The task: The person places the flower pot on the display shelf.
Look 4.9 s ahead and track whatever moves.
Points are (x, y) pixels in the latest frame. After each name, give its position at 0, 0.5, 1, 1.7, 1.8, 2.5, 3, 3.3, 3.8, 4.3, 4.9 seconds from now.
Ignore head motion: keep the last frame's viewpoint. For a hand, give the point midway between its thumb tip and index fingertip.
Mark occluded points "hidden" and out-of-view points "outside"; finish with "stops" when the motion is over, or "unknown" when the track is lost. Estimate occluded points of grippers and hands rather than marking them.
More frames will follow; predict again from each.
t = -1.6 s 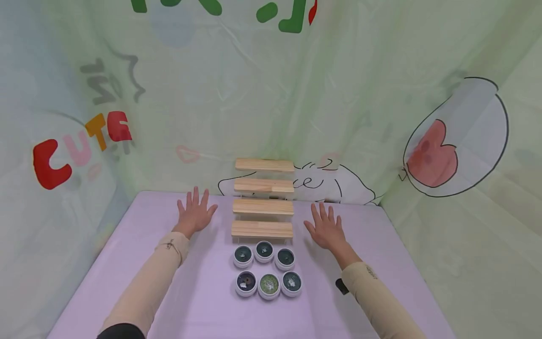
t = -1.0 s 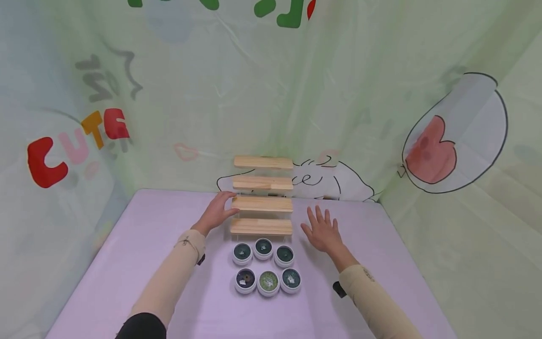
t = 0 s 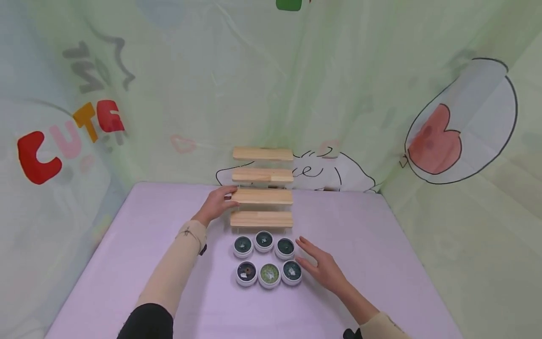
white pot with blue-green plant: (291, 272) (291, 272) (292, 272) (293, 259) (293, 252) (281, 192) (272, 171) (266, 160) (260, 155) (258, 151) (249, 148)
right hand: (309, 249) (303, 272) (303, 271) (304, 256) (303, 249) (292, 189) (283, 166) (277, 156) (271, 150) (269, 145) (262, 142)

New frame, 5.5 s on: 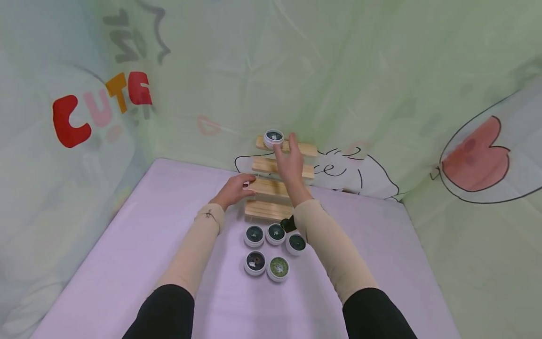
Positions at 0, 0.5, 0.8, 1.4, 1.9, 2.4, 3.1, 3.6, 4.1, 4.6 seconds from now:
white pot with dark green plant: (296, 244) (296, 244) (296, 244) (296, 244) (296, 244) (297, 242) (304, 231) (312, 198) (308, 161) (304, 145)
right hand: (297, 138) (315, 166) (322, 191) (320, 227) (314, 233) (311, 234) (318, 221) (326, 187) (323, 154) (318, 138)

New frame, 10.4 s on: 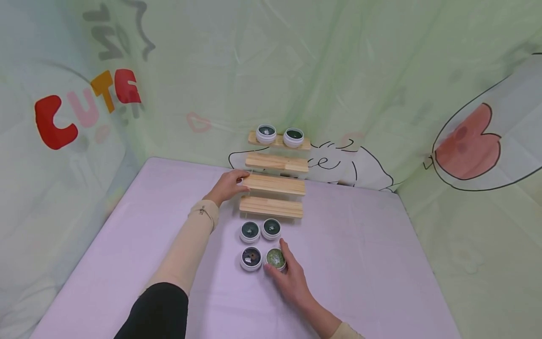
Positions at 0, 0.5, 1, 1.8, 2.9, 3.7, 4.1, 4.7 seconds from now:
white pot with light green plant: (275, 259) (279, 233) (283, 195) (273, 162) (265, 155) stops
right hand: (286, 251) (291, 225) (295, 187) (286, 156) (279, 148) (280, 148) (281, 152) (298, 176)

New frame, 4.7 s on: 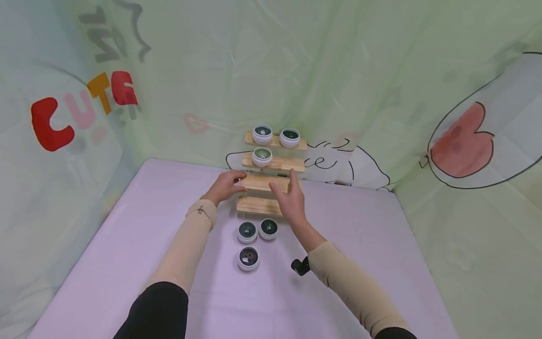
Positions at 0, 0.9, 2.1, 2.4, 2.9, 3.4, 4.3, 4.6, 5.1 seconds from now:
white pot with dark green plant: (268, 229) (268, 229) (269, 228) (271, 228) (275, 230) (278, 217) (295, 164) (292, 161) (292, 160)
right hand: (294, 175) (291, 221) (282, 224) (283, 224) (288, 225) (292, 212) (310, 159) (308, 156) unknown

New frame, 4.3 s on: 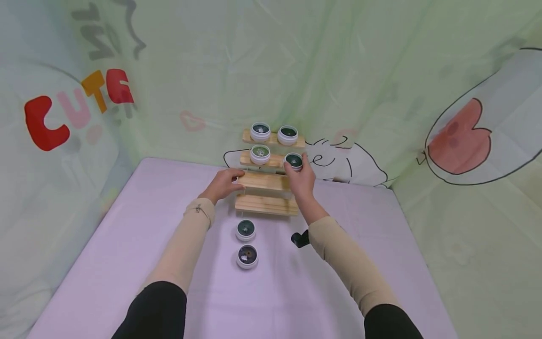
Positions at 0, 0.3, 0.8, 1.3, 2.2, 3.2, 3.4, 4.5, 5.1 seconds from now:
white pot with dark purple plant: (247, 256) (247, 256) (247, 256) (247, 256) (247, 256) (247, 256) (247, 256) (252, 253) (261, 234)

